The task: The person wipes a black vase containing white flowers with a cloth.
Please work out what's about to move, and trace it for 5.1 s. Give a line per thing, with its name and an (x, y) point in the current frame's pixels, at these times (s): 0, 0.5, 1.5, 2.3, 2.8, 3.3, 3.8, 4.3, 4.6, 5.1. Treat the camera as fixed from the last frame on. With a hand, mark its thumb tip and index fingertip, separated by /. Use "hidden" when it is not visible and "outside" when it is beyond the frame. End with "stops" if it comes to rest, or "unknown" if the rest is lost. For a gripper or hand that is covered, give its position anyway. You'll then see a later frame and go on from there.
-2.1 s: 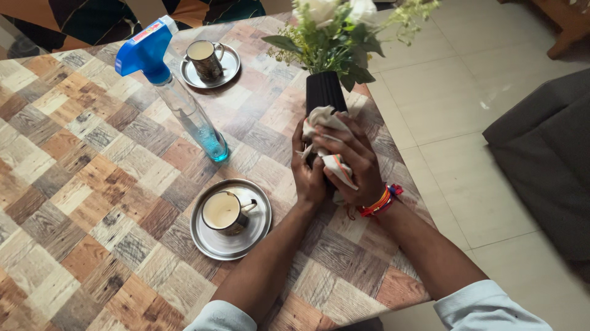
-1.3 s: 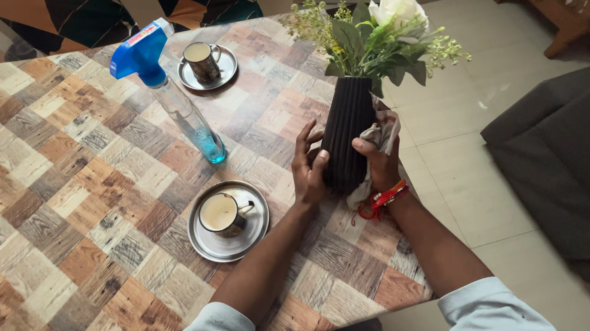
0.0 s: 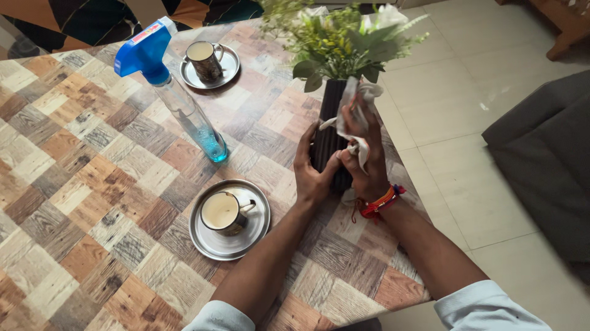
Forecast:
black ribbed vase with white flowers: (332, 115) (344, 122) (354, 120) (322, 116) (317, 110) (332, 119) (332, 119) (344, 118) (318, 111) (319, 108)
white cloth: (356, 120) (372, 120) (388, 137) (350, 137) (339, 125) (355, 117) (357, 118) (367, 123) (338, 121) (337, 122)
left hand: (342, 154)/(317, 121) (351, 161)/(327, 125) (351, 162)/(329, 126) (330, 152)/(306, 124) (331, 150)/(304, 124) (343, 155)/(323, 125) (342, 158)/(324, 120) (348, 159)/(324, 122) (329, 154)/(309, 123) (331, 151)/(311, 124)
right hand: (343, 151)/(346, 109) (354, 142)/(371, 96) (369, 134)/(383, 105) (332, 159)/(345, 108) (329, 159)/(325, 120) (338, 154)/(341, 108) (340, 145)/(349, 103) (355, 139)/(376, 94) (325, 160)/(323, 120) (332, 149)/(330, 115)

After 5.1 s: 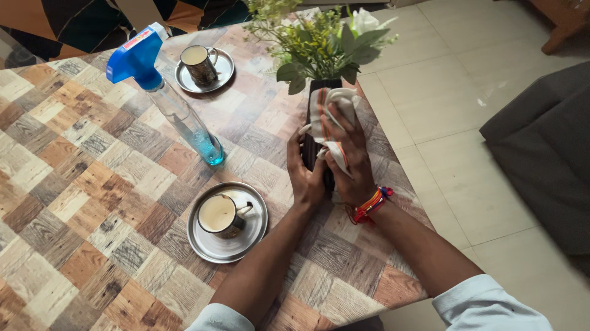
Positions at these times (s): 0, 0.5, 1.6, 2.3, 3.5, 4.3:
black ribbed vase with white flowers: (313, 110) (334, 117) (327, 116) (333, 105) (359, 101) (317, 131)
white cloth: (331, 124) (359, 145) (351, 116) (321, 138) (340, 160) (322, 172)
left hand: (326, 153)/(306, 126) (333, 155)/(310, 124) (335, 158)/(316, 127) (321, 151)/(319, 142) (354, 169)/(321, 125) (312, 150)/(283, 119)
right hand: (326, 150)/(323, 117) (353, 133)/(351, 119) (334, 152)/(336, 103) (350, 139)/(383, 103) (356, 130)/(372, 103) (335, 160)/(323, 127)

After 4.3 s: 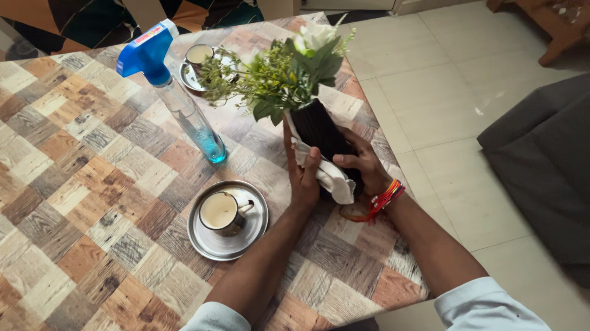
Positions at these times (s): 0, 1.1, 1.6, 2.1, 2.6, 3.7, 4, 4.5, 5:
black ribbed vase with white flowers: (320, 131) (366, 104) (393, 100) (386, 109) (381, 107) (393, 113) (388, 109) (403, 114) (396, 110)
white cloth: (324, 172) (341, 174) (354, 170) (348, 171) (336, 174) (342, 164) (344, 170) (353, 176) (355, 176)
left hand: (315, 150)/(286, 118) (327, 153)/(321, 123) (340, 160)/(326, 144) (321, 154)/(332, 142) (309, 153)/(336, 161) (328, 156)/(348, 166) (327, 151)/(338, 151) (342, 158)/(344, 155) (336, 159)/(338, 145)
right hand: (337, 160)/(326, 127) (370, 135)/(365, 111) (400, 127)/(381, 115) (350, 140)/(383, 112) (360, 139)/(372, 112) (359, 139)/(406, 114) (355, 130)/(399, 110) (370, 134)/(415, 112) (368, 129)/(405, 108)

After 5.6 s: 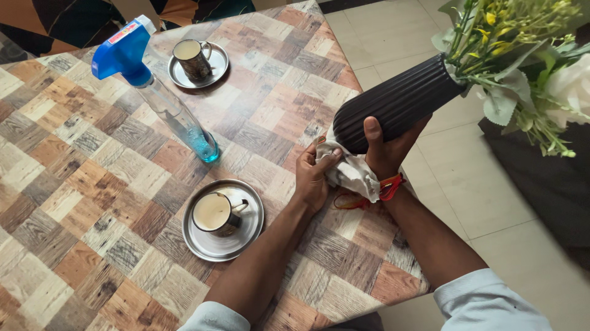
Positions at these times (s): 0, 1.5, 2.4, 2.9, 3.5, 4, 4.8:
black ribbed vase with white flowers: (404, 98) (343, 116) (324, 145) (337, 123) (328, 110) (321, 133) (321, 129)
white cloth: (350, 171) (329, 180) (307, 175) (322, 176) (329, 173) (311, 180) (319, 179)
left hand: (338, 152)/(335, 141) (324, 148)/(315, 116) (299, 141)/(284, 117) (316, 142)/(308, 113) (319, 141)/(301, 115) (293, 144)/(291, 126) (309, 145)/(290, 117)
right hand: (370, 125)/(421, 97) (340, 147)/(360, 90) (340, 163)/(327, 121) (336, 156)/(360, 94) (328, 141)/(350, 96) (327, 154)/(329, 108) (327, 147)/(332, 106)

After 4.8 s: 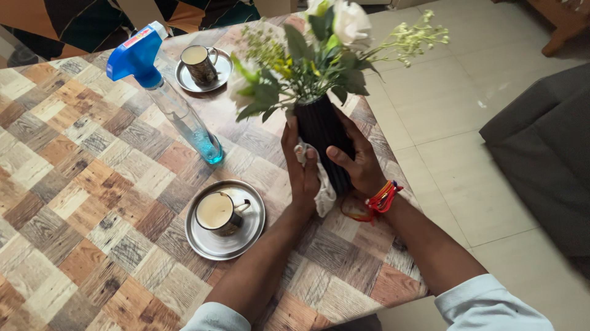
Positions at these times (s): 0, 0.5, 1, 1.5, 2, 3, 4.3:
black ribbed vase with white flowers: (322, 131) (358, 103) (335, 135) (328, 133) (370, 97) (333, 128) (350, 118)
white cloth: (320, 181) (347, 159) (327, 183) (331, 187) (350, 161) (333, 182) (339, 186)
left hand: (310, 148)/(292, 120) (348, 161)/(340, 125) (311, 146)/(298, 125) (320, 152)/(297, 121) (350, 171)/(353, 137) (328, 151)/(309, 117) (326, 156)/(318, 122)
right hand: (327, 150)/(333, 109) (349, 127)/(375, 100) (338, 148)/(340, 118) (343, 141)/(333, 120) (388, 114)/(362, 103) (350, 138)/(331, 120) (375, 133)/(348, 114)

